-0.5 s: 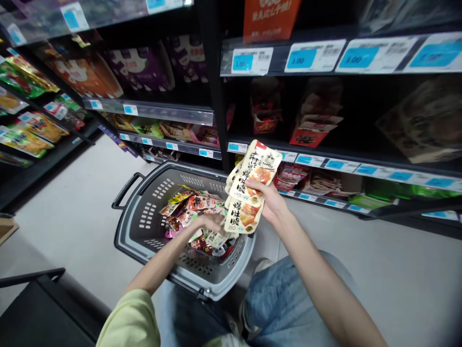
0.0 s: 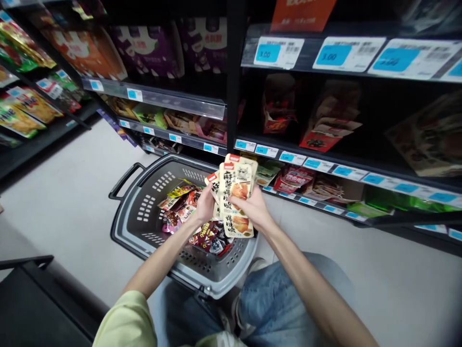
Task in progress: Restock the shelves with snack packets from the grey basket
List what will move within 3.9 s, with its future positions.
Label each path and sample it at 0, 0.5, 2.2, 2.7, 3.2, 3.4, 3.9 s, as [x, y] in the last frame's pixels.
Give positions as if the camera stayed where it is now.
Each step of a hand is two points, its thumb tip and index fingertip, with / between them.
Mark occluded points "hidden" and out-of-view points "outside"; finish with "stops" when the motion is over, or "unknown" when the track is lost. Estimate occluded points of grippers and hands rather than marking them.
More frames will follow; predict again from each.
stack of cream snack packets: [238, 196] [236, 206] [237, 179] [293, 174] outside outside outside
small cardboard snack display box: [429, 137] [429, 137] [429, 137] [429, 137] [429, 137] [432, 132] [413, 147]
small bunch of cream snack packets: hidden hidden [447, 129] [447, 129] [447, 129] [448, 127] [424, 140]
right hand: [230, 197]/[235, 182] [226, 203]/[229, 193] [225, 193]/[236, 176] [279, 192]/[278, 165] outside outside outside

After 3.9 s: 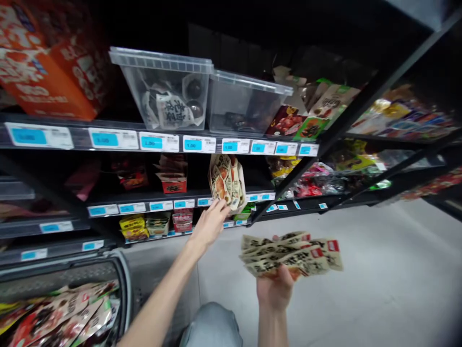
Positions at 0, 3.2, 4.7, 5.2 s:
stack of cream snack packets: [290, 256] [192, 314] [196, 303] [213, 319]
small cardboard snack display box: [227, 183] [157, 322] stops
small bunch of cream snack packets: [227, 179] hidden [169, 309] [186, 298]
right hand: [279, 260]/[292, 241] [191, 333]/[187, 312] [194, 324]/[193, 302] [209, 340]/[206, 307]

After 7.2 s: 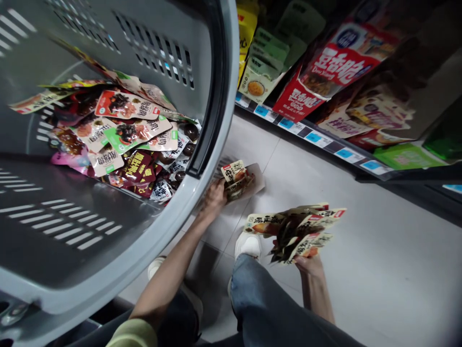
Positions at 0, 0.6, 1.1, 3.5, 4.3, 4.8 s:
stack of cream snack packets: [297, 231] [300, 232] [302, 233] [307, 230] [340, 241] [318, 232]
small cardboard snack display box: [244, 183] [252, 182] [252, 183] [257, 194] [259, 208] [265, 202]
small bunch of cream snack packets: [237, 179] [246, 180] [246, 182] [257, 193] [283, 208] [284, 205]
left hand: [226, 191]/[229, 181] [238, 184]/[239, 183] [229, 187]/[239, 172] [253, 204]/[252, 186] [269, 215]/[282, 208] [280, 206]/[289, 205]
right hand: [293, 258]/[290, 242] [292, 257]/[289, 241] [296, 255]/[292, 237] [303, 252]/[287, 232] [333, 260]/[321, 234] unknown

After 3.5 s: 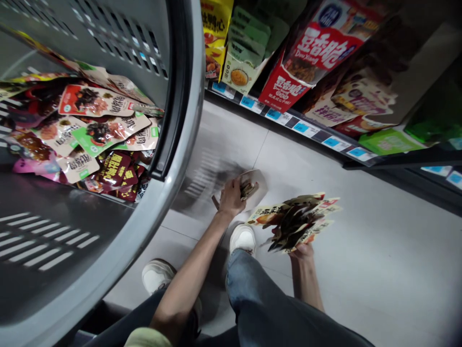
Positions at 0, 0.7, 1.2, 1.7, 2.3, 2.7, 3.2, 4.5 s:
stack of cream snack packets: [297, 222] [329, 230] [307, 222] [287, 216] [245, 211] [245, 214] [277, 220] [242, 211]
small cardboard snack display box: [247, 189] [248, 204] [252, 200] [241, 215] [234, 219] [234, 218] [241, 221] [241, 214]
small bunch of cream snack packets: [247, 188] [273, 202] [273, 199] [258, 191] [254, 196] [253, 195] [243, 202] [253, 197]
left hand: [244, 199]/[243, 181] [260, 210]/[272, 201] [270, 200]/[279, 198] [257, 198]/[259, 188] [237, 195]/[241, 183] [236, 196]/[243, 181] [237, 205]/[244, 190] [225, 198]/[233, 196]
right hand: [293, 244]/[278, 225] [322, 248]/[310, 224] unknown

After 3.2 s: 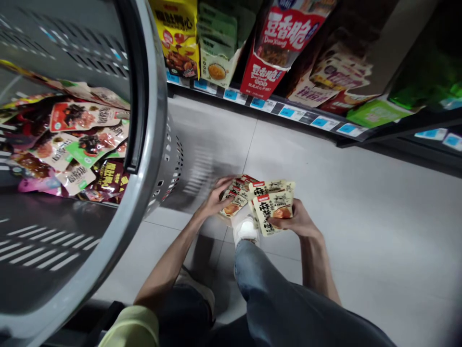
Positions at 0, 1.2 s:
stack of cream snack packets: [271, 205] [238, 202]
small bunch of cream snack packets: [238, 194] [247, 187]
left hand: [233, 197]/[237, 182] [219, 192]/[228, 189]
right hand: [267, 223]/[266, 208] [225, 213]/[241, 198]

